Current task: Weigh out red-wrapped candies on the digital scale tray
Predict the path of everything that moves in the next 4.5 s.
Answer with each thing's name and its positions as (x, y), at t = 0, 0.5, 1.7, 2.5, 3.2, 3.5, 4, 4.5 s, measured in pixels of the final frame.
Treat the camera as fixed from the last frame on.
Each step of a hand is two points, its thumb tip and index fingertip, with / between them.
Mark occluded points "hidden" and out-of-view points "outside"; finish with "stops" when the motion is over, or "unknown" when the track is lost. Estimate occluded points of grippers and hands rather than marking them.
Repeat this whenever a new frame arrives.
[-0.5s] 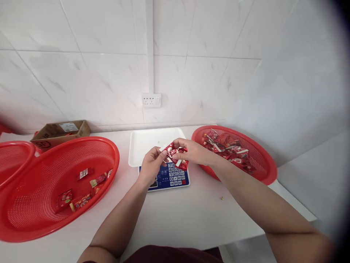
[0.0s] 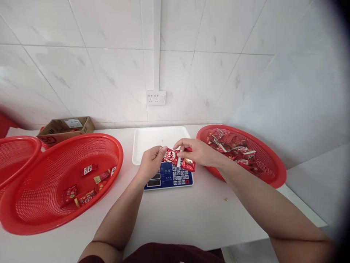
small red candy packet with white lettering: (171, 156) (164, 140) stops
small red candy packet with gold patch: (186, 164) (177, 146) (153, 151) (153, 151) (153, 151) (155, 151) (158, 151) (157, 147)
larger red candy packet with yellow lettering: hidden hidden hidden hidden (182, 153) (178, 145) (171, 151) (175, 147)
left hand: (167, 147)/(162, 160) (153, 140)/(151, 133) (160, 146)/(155, 136) (162, 146)/(158, 137) (177, 152)/(178, 145) (162, 146)/(156, 134) (161, 155)/(162, 152) (161, 149)/(159, 143)
right hand: (178, 155)/(174, 152) (177, 141)/(175, 130) (236, 146)/(231, 141) (224, 140)/(222, 141) (187, 149)/(181, 147) (183, 146)/(179, 140) (175, 159)/(170, 156) (211, 152)/(205, 141)

